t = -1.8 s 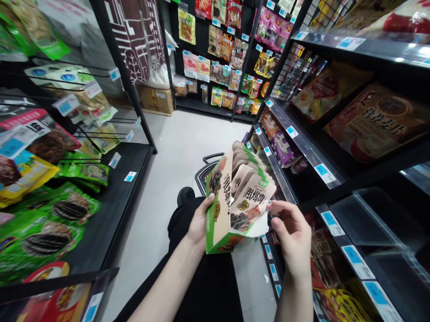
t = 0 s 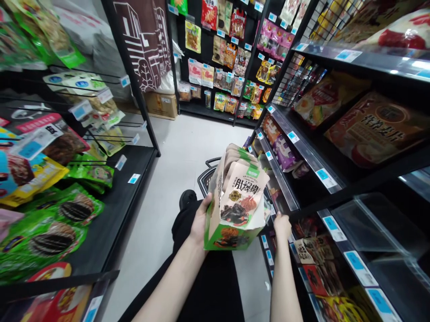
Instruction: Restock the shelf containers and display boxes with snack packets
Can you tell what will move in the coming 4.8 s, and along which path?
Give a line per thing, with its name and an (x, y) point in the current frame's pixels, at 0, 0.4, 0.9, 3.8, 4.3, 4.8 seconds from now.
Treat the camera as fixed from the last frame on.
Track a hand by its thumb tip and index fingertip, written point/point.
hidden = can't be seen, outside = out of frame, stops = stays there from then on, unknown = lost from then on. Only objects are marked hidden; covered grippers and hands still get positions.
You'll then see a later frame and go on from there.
beige and green snack packet: (242, 197) (248, 199) (258, 210) hidden hidden hidden
left hand: (219, 192)/(239, 180) (221, 195)/(242, 185) (221, 201)/(238, 200) (221, 199)/(241, 194) (220, 199)/(240, 191) (220, 199)/(241, 194)
right hand: (280, 213)/(279, 218) (280, 210)/(276, 210) (267, 215)/(271, 210) unknown

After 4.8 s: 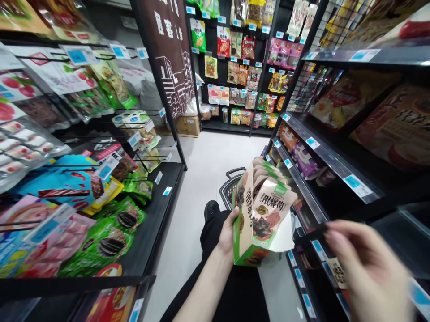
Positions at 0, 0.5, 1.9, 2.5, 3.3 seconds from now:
beige and green snack packet: (269, 212) (273, 213) (291, 227) hidden hidden
beige and green snack packet: hidden hidden (255, 205) (268, 211) (272, 214)
left hand: (242, 209)/(262, 204) (243, 210)/(261, 211) (235, 203)/(255, 194) (242, 208)/(262, 204) (243, 210)/(261, 210)
right hand: (323, 234)/(324, 227) (279, 211)/(292, 209) (297, 227)/(296, 228) (305, 222)/(305, 210) (289, 214)/(300, 204)

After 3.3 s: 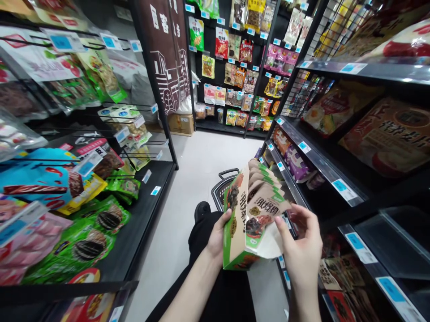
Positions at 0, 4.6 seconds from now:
left hand: (234, 211)/(252, 212) (238, 210)/(261, 220)

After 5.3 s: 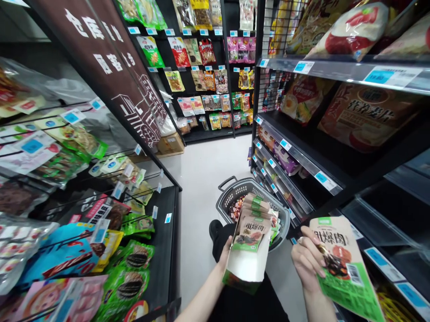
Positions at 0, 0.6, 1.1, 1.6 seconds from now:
beige and green snack packet: (341, 264) (284, 226) hidden hidden
beige and green snack packet: (251, 233) (252, 233) (254, 234) (289, 248)
right hand: (314, 232)/(312, 244) (301, 222)/(299, 225) (274, 236)/(274, 224) (299, 241)/(295, 239)

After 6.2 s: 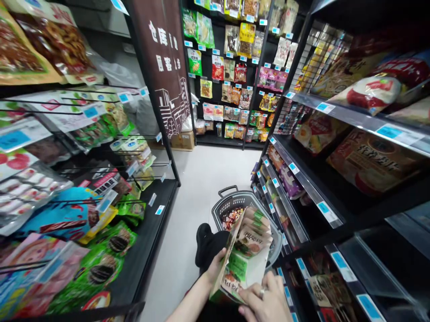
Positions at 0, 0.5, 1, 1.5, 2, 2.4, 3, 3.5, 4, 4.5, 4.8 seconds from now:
beige and green snack packet: (234, 276) (334, 304) (295, 268) hidden hidden hidden hidden hidden hidden hidden hidden
beige and green snack packet: (250, 240) (247, 241) (246, 241) (248, 239) (248, 241) (250, 243) (347, 294) hidden hidden hidden hidden
beige and green snack packet: hidden hidden hidden hidden hidden hidden (247, 239) (248, 238) (249, 238) (266, 241) (331, 287)
left hand: (230, 249)/(252, 253) (228, 249)/(240, 264) (227, 249)/(241, 260) (229, 247)/(243, 257) (230, 247)/(250, 253) (227, 249)/(242, 263) (225, 249)/(241, 261) (225, 248)/(240, 260) (228, 247)/(247, 255) (227, 248)/(241, 259) (226, 248)/(242, 260)
right hand: (238, 306)/(237, 295) (318, 254)/(308, 260) (308, 254)/(308, 253) (288, 252)/(284, 246) (259, 250)/(262, 236) (262, 249)/(260, 246) (319, 256)/(321, 253) (293, 239)/(292, 242) (266, 244)/(266, 228) (290, 240)/(287, 241) (331, 242)/(317, 244)

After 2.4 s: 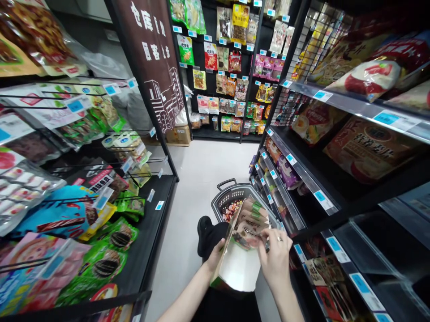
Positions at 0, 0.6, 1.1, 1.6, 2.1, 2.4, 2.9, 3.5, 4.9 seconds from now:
green and beige cardboard display box: (241, 252) (240, 251) (240, 252) (240, 251) (241, 251) (241, 251) (242, 251) hidden (225, 247)
beige and green snack packet: (249, 233) (341, 274) hidden hidden hidden hidden hidden hidden hidden
beige and green snack packet: hidden (246, 229) (246, 228) (247, 228) (264, 230) (325, 269) hidden hidden hidden
beige and green snack packet: hidden hidden hidden hidden (247, 220) (246, 224) (247, 224) hidden (288, 233)
left hand: (227, 239)/(242, 251) (225, 239)/(240, 249) (225, 238)/(240, 249) (227, 237)/(246, 243) (226, 238)/(241, 248) stops
right hand: (260, 237)/(258, 235) (315, 242)/(317, 238) (290, 227)/(289, 230) (264, 232)/(263, 218) (287, 228)/(285, 229) (327, 228)/(312, 231) unknown

